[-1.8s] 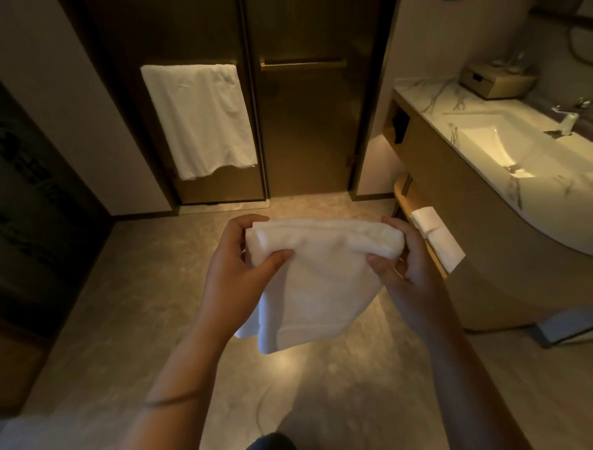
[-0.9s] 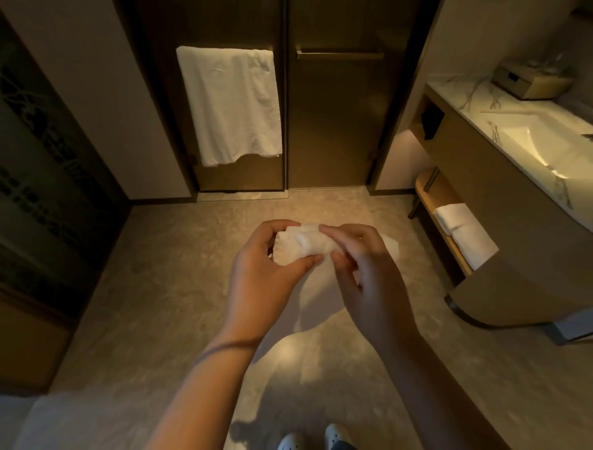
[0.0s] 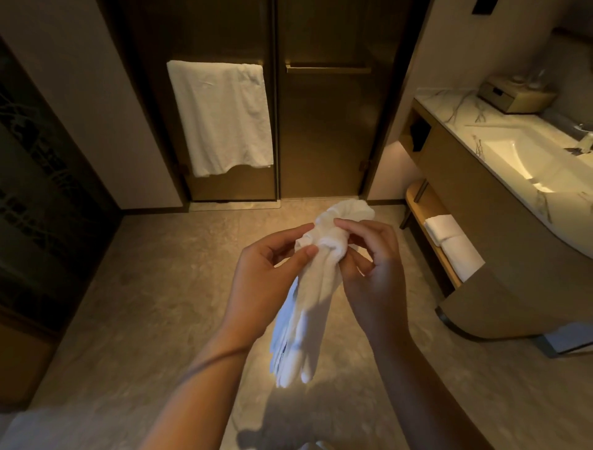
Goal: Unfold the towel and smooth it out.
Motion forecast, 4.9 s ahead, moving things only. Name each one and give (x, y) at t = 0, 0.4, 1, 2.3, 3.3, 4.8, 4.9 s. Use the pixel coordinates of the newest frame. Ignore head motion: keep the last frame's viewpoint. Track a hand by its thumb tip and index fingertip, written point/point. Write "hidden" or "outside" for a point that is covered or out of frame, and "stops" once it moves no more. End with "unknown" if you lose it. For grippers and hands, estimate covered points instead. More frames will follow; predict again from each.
white towel: (312, 289) (330, 279) (335, 268) (364, 306) (342, 295) stops
left hand: (313, 247)/(319, 223) (318, 240)/(323, 220) (273, 218)/(283, 204) (359, 258)/(355, 237) (321, 234)/(311, 216) (309, 249)/(328, 240) (306, 248)/(325, 238)
right hand: (334, 247)/(337, 220) (342, 234)/(350, 206) (396, 230)/(397, 210) (372, 246)/(370, 232) (347, 264)/(350, 254) (347, 263)/(338, 237) (357, 254)/(355, 233)

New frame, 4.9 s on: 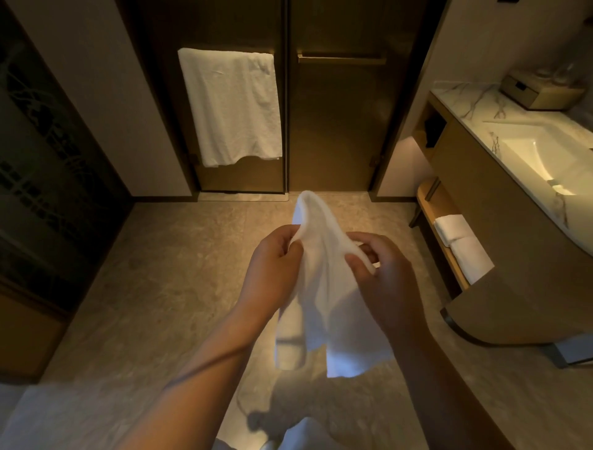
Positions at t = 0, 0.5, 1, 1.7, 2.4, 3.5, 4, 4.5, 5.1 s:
white towel: (326, 292) (323, 304) (322, 307) (334, 290) (330, 308) (330, 307) (321, 301) (340, 302) (341, 274)
left hand: (295, 242)/(315, 232) (322, 249)/(328, 245) (321, 274)/(330, 251) (286, 264)/(290, 260) (319, 254)/(323, 245) (312, 276)/(314, 274) (324, 255)/(328, 253) (324, 292)/(316, 292) (311, 254)/(313, 259)
right hand: (347, 251)/(346, 229) (336, 257)/(333, 220) (341, 258)/(333, 245) (375, 242)/(376, 229) (358, 276)/(360, 256) (356, 247)/(353, 246) (364, 243)/(357, 245) (375, 220)/(368, 228) (401, 218)/(398, 229)

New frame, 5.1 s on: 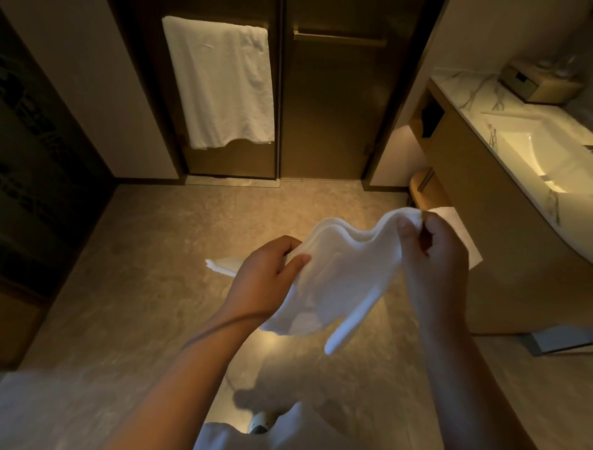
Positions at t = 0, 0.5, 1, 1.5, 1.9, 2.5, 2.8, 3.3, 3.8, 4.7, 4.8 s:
white towel: (335, 276) (281, 317) (321, 288) (325, 291) (300, 313) (312, 295) (308, 296) (289, 337) (310, 322) (327, 306) (332, 301)
left hand: (304, 254)/(306, 259) (304, 249)/(309, 248) (312, 268)/(302, 266) (313, 259)/(315, 259) (324, 251)/(315, 256) (284, 265)/(284, 261) (295, 253)/(295, 252) (294, 250)/(310, 260) (294, 262)/(310, 268) (222, 231)/(231, 231) (213, 229)/(218, 227)
right hand: (403, 219)/(399, 231) (312, 261)/(313, 239) (345, 227)/(336, 220) (385, 217)/(377, 208) (319, 262)/(319, 228) (331, 246)/(334, 237) (334, 243)/(349, 223) (290, 281)/(307, 258) (312, 262)/(310, 267) (441, 233)/(436, 237) (455, 233)/(451, 234)

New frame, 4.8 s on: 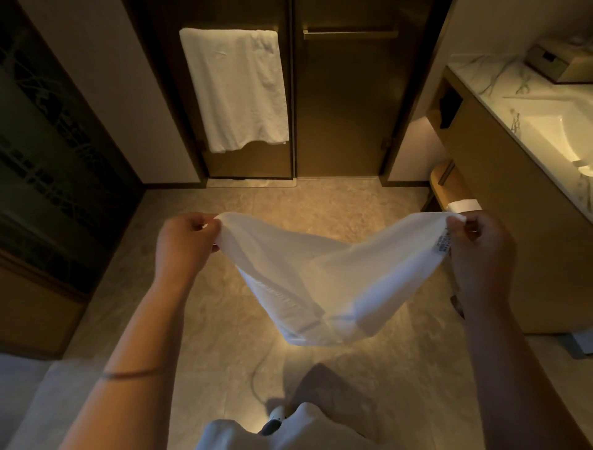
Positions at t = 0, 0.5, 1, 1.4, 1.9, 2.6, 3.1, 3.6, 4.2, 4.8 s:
white towel: (329, 286) (347, 290) (345, 266) (330, 210) (332, 179) (376, 142) (358, 125) (344, 109) (366, 104) (361, 125)
left hand: (215, 219)/(220, 218) (223, 214)/(224, 210) (227, 203)/(227, 203) (251, 180)/(253, 182) (284, 157)/(289, 157) (331, 118)/(331, 121) (319, 108)/(320, 112) (313, 90)/(315, 94) (330, 92)/(333, 94) (327, 109)/(328, 111)
right hand: (453, 216)/(451, 218) (484, 215)/(481, 214) (471, 206)/(474, 207) (412, 175)/(411, 178) (394, 156)/(394, 159) (421, 124)/(420, 126) (398, 113)/(398, 116) (384, 97)/(384, 101) (400, 96)/(398, 99) (392, 108)/(392, 109)

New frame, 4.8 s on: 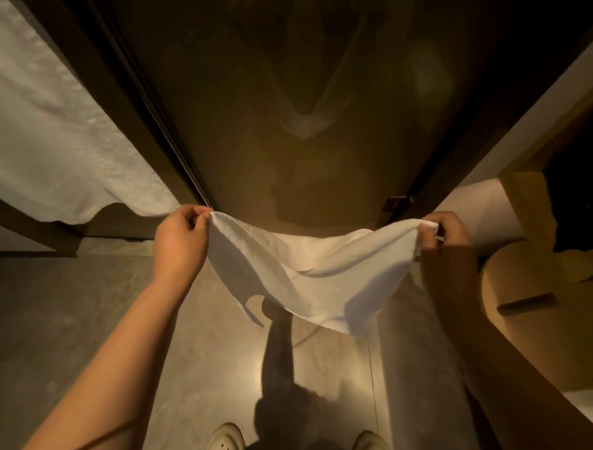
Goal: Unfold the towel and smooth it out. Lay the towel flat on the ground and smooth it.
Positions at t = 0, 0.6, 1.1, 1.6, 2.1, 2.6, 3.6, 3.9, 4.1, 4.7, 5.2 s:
white towel: (313, 276) (298, 293) (297, 295) (298, 290) (296, 284) (296, 289) (290, 319) (291, 317) (292, 319) (295, 327) (297, 328)
left hand: (205, 210)/(213, 210) (249, 251)/(252, 250) (254, 290)/(256, 288) (264, 308)/(261, 305) (271, 296)/(273, 282) (269, 296)/(269, 293) (258, 353)/(254, 348) (277, 342)/(282, 326) (276, 346)/(282, 331) (289, 311)/(286, 292) (299, 324)/(304, 305)
right hand: (424, 222)/(421, 217) (345, 265)/(345, 262) (339, 296)/(339, 295) (336, 314)/(340, 318) (330, 303)/(332, 301) (329, 304)/(330, 303) (315, 353)/(316, 349) (321, 337)/(319, 320) (326, 342)/(324, 319) (328, 298)/(324, 289) (344, 292)/(343, 293)

